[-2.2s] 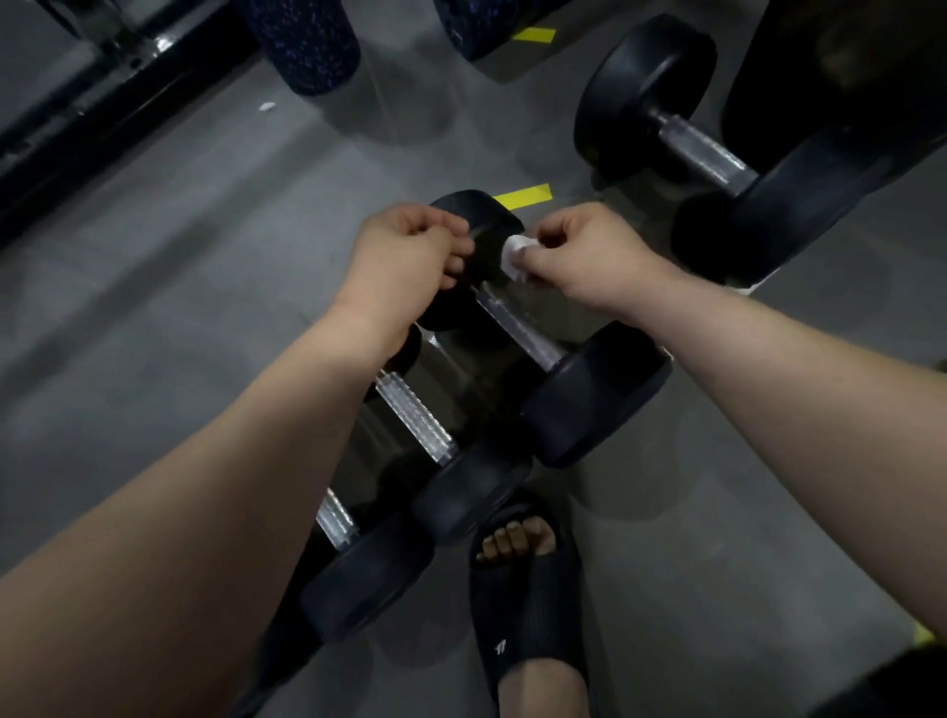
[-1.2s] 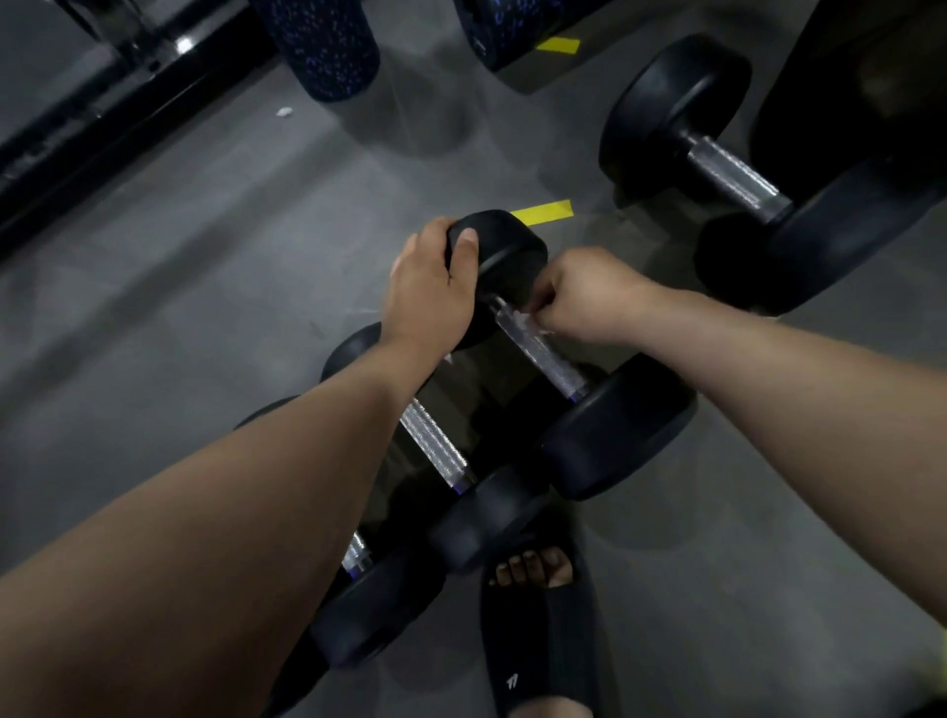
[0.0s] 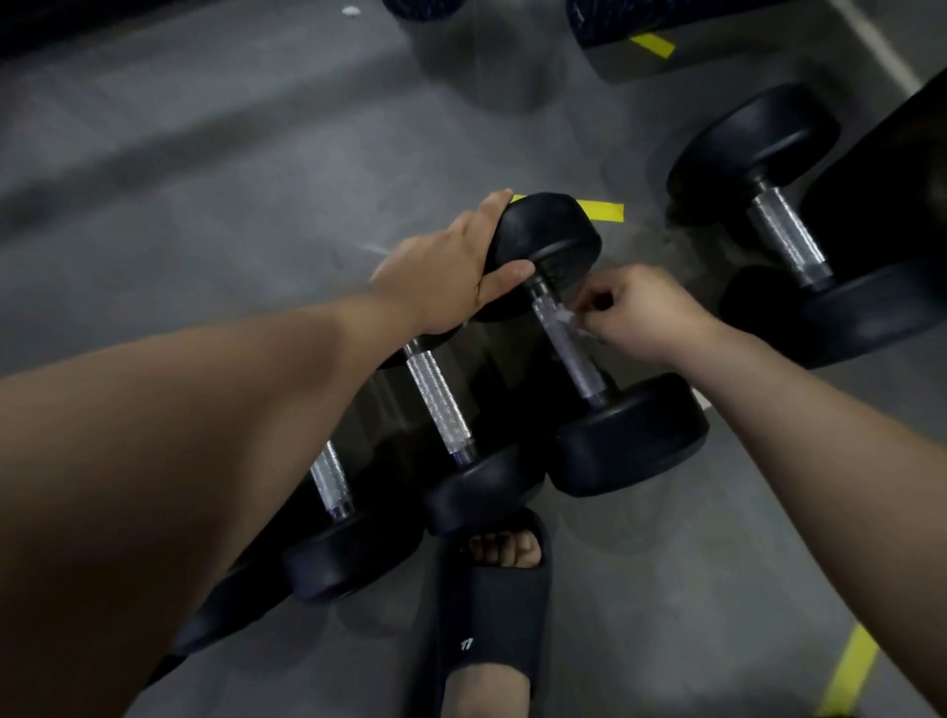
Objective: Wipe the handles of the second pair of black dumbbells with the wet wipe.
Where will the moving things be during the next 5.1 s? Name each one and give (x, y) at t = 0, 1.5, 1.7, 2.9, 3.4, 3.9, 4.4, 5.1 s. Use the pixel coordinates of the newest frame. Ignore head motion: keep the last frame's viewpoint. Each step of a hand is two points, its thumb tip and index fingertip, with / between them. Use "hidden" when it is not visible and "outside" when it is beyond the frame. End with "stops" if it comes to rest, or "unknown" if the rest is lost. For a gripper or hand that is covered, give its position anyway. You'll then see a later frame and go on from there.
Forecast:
white wet wipe: (568, 318) (591, 353) (589, 357) (584, 353) (575, 348) (563, 319) (567, 321) (559, 323)
right hand: (577, 317)/(574, 317) (601, 342)/(589, 332) (592, 348)/(593, 346) (583, 339)/(602, 344) (577, 337)/(593, 335) (568, 315)/(583, 320) (576, 326)/(586, 328) (568, 317)/(583, 320)

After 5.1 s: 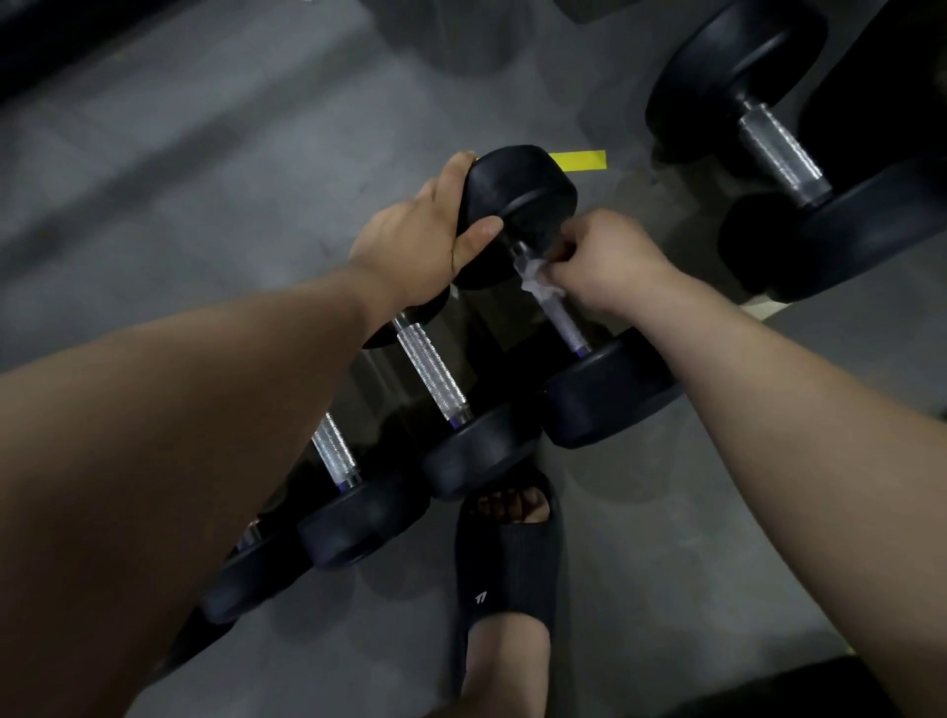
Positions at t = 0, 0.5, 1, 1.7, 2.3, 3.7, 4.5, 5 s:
white wet wipe: (537, 278) (578, 295) (577, 318) (580, 332) (578, 323) (592, 294) (549, 251) (575, 281)
black dumbbell with chrome handle: (552, 299) (552, 299) (552, 299) (552, 299) (552, 299) (568, 279) (572, 289) (572, 287)
left hand: (496, 214)/(467, 156) (500, 211)/(472, 151) (571, 302)/(585, 281) (571, 333)/(583, 312) (577, 332)/(577, 333) (577, 322)/(603, 285) (507, 279)/(532, 207) (547, 295)/(569, 260)
right hand: (545, 271)/(560, 272) (583, 281)/(601, 285) (633, 304)/(633, 299) (659, 303)/(637, 319) (666, 308)/(639, 322) (685, 285)/(672, 305) (685, 284)/(672, 310) (686, 287)/(672, 301)

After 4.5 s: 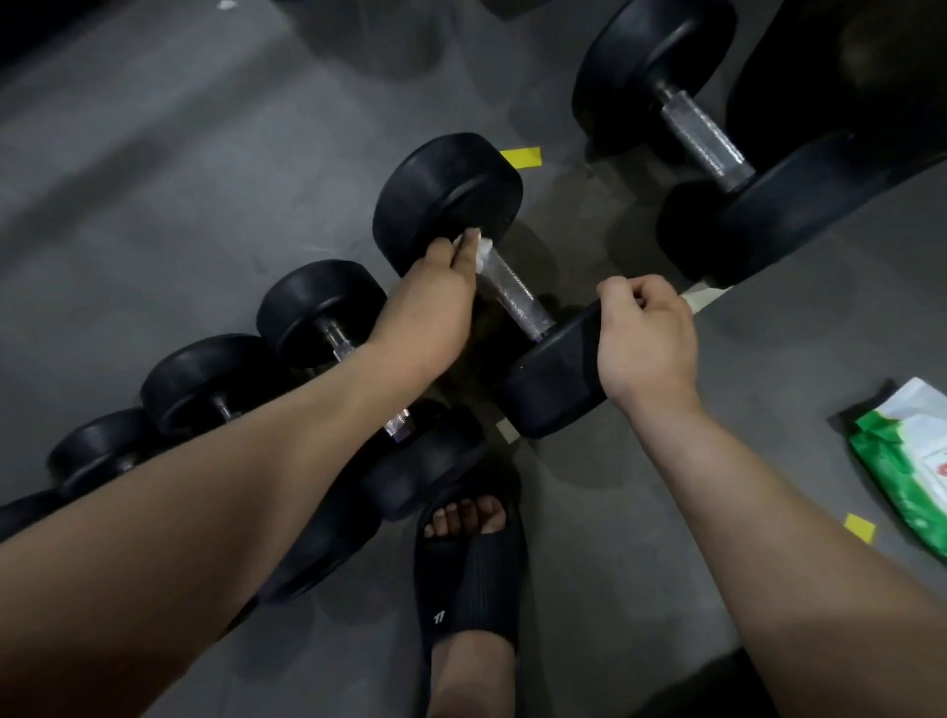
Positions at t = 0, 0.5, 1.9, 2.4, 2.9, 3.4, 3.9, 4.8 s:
white wet wipe: (481, 253) (510, 282) (494, 279) (497, 291) (499, 303) (522, 318) (475, 277) (534, 251)
black dumbbell with chrome handle: (509, 290) (508, 288) (496, 300) (484, 299) (486, 298) (485, 296) (488, 301) (539, 265)
left hand: (440, 285)/(458, 210) (483, 299)/(502, 261) (453, 293)/(508, 255) (493, 342)/(540, 324) (478, 312)/(505, 294) (501, 341)/(517, 325) (442, 301)/(468, 262) (521, 257)/(528, 251)
right hand: (614, 279)/(604, 305) (614, 282)/(604, 297) (591, 298)/(598, 290) (578, 314)/(589, 303) (574, 312)/(588, 302) (574, 312)/(591, 300) (575, 311)/(589, 300) (630, 267)/(637, 253)

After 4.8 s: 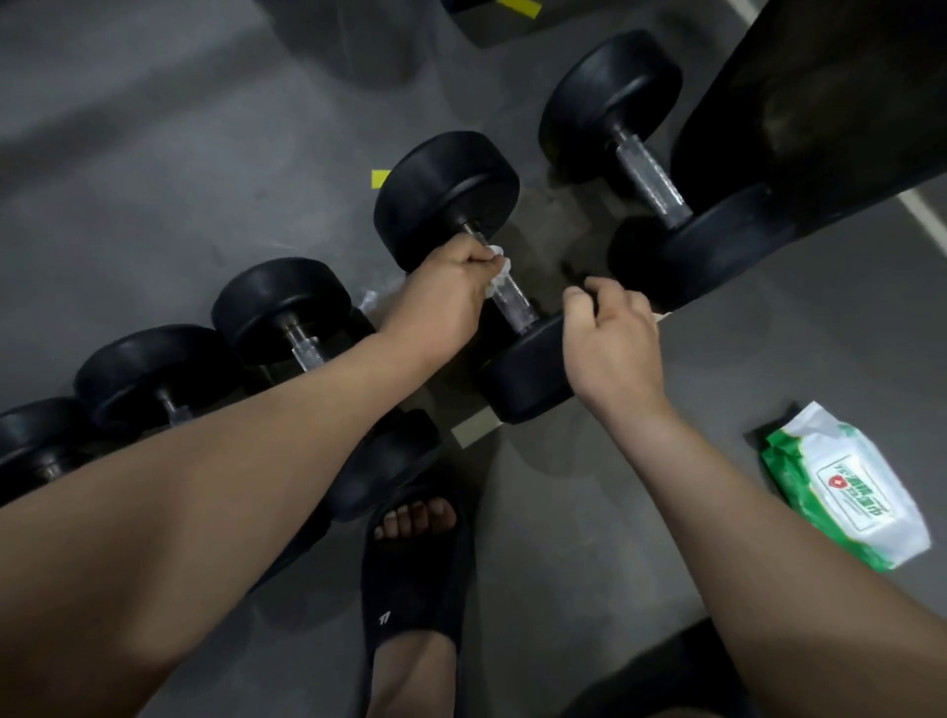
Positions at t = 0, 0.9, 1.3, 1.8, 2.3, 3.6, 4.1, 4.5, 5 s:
white wet wipe: (497, 266) (496, 247) (514, 281) (505, 263) (497, 246) (521, 280) (510, 246) (564, 269) (540, 251)
black dumbbell with chrome handle: (500, 280) (505, 276) (506, 275) (506, 277) (508, 279) (507, 273) (518, 271) (545, 248) (548, 254)
left hand: (485, 271)/(491, 266) (465, 282)/(488, 248) (500, 283)/(512, 253) (489, 292)/(514, 278) (467, 260)/(492, 223) (520, 291)/(524, 293) (514, 235)/(507, 252) (557, 286)/(561, 290) (532, 258)/(539, 257)
right hand: (583, 288)/(589, 277) (588, 284)/(592, 284) (589, 285)/(591, 287) (590, 285)/(591, 288) (590, 286)/(591, 289) (597, 281)/(594, 287) (595, 286)/(601, 272) (615, 274)/(615, 263) (615, 279)/(617, 276)

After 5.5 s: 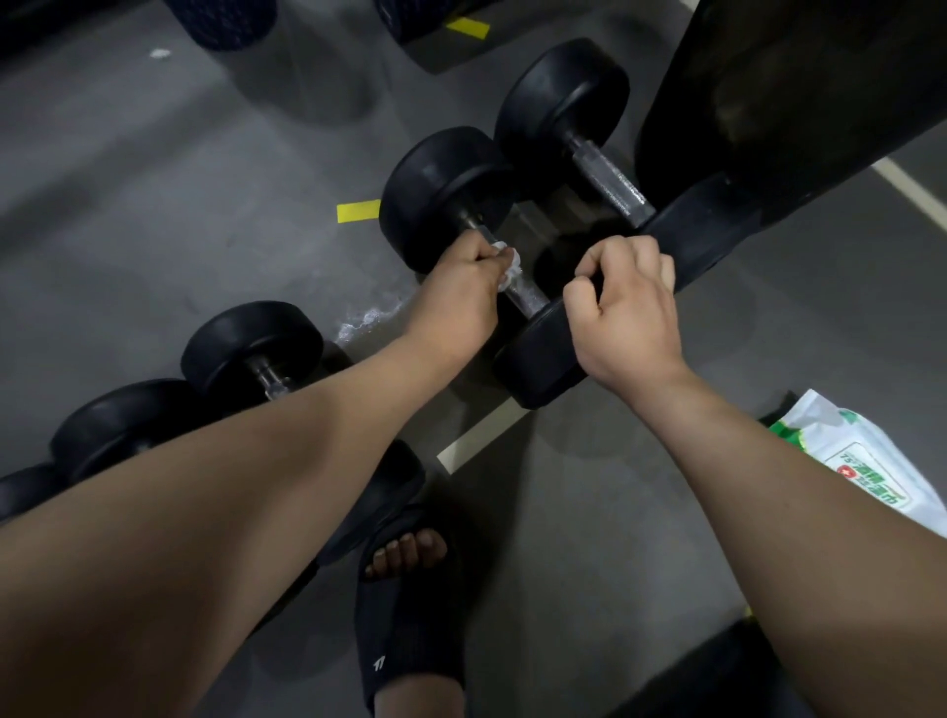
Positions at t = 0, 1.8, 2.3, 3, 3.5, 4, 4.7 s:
white wet wipe: (507, 266) (515, 261) (546, 287) (507, 245) (515, 254) (522, 263) (511, 254)
left hand: (510, 256)/(496, 276) (512, 271)/(525, 273) (519, 301)/(539, 288) (482, 278)/(506, 225) (507, 284)/(551, 271) (512, 275)/(516, 250) (482, 283)/(501, 233)
right hand: (579, 281)/(580, 277) (606, 263)/(610, 263) (609, 263)/(608, 264) (606, 259)/(603, 264) (607, 260)/(603, 266) (607, 260)/(607, 264) (589, 267)/(594, 274)

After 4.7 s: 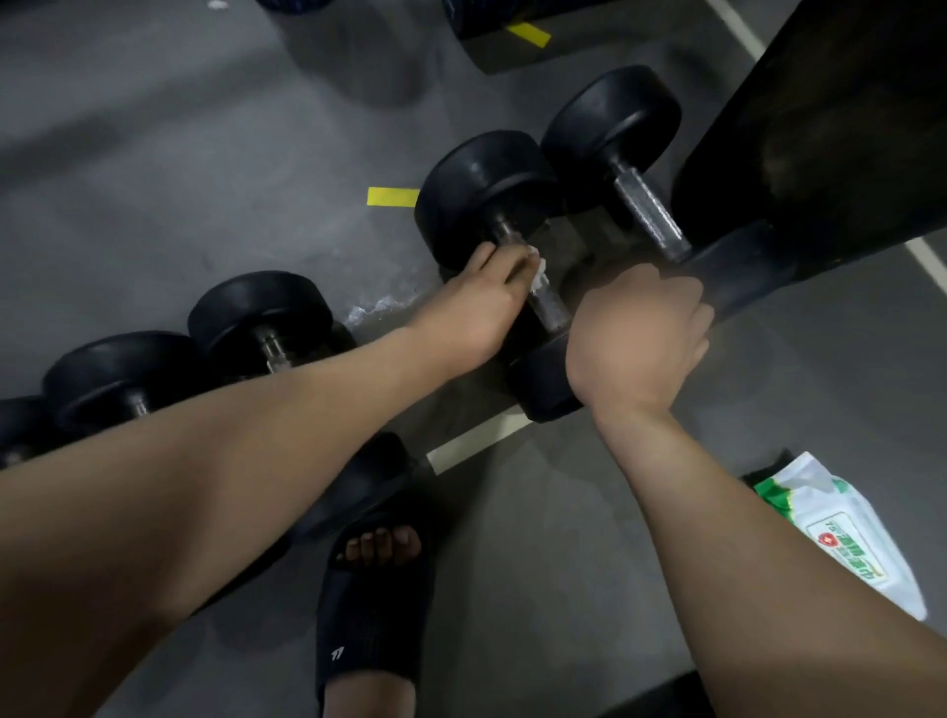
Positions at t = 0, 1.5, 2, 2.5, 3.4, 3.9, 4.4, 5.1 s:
white wet wipe: (536, 268) (523, 253) hidden hidden (540, 292) (531, 293) (546, 306) (546, 305)
left hand: (502, 292)/(530, 246) (508, 292)/(531, 260) (525, 270)/(533, 272) (542, 323)/(556, 312) (527, 301)/(531, 288) (526, 300)/(521, 300) (544, 311)/(544, 308) (528, 295)/(535, 292)

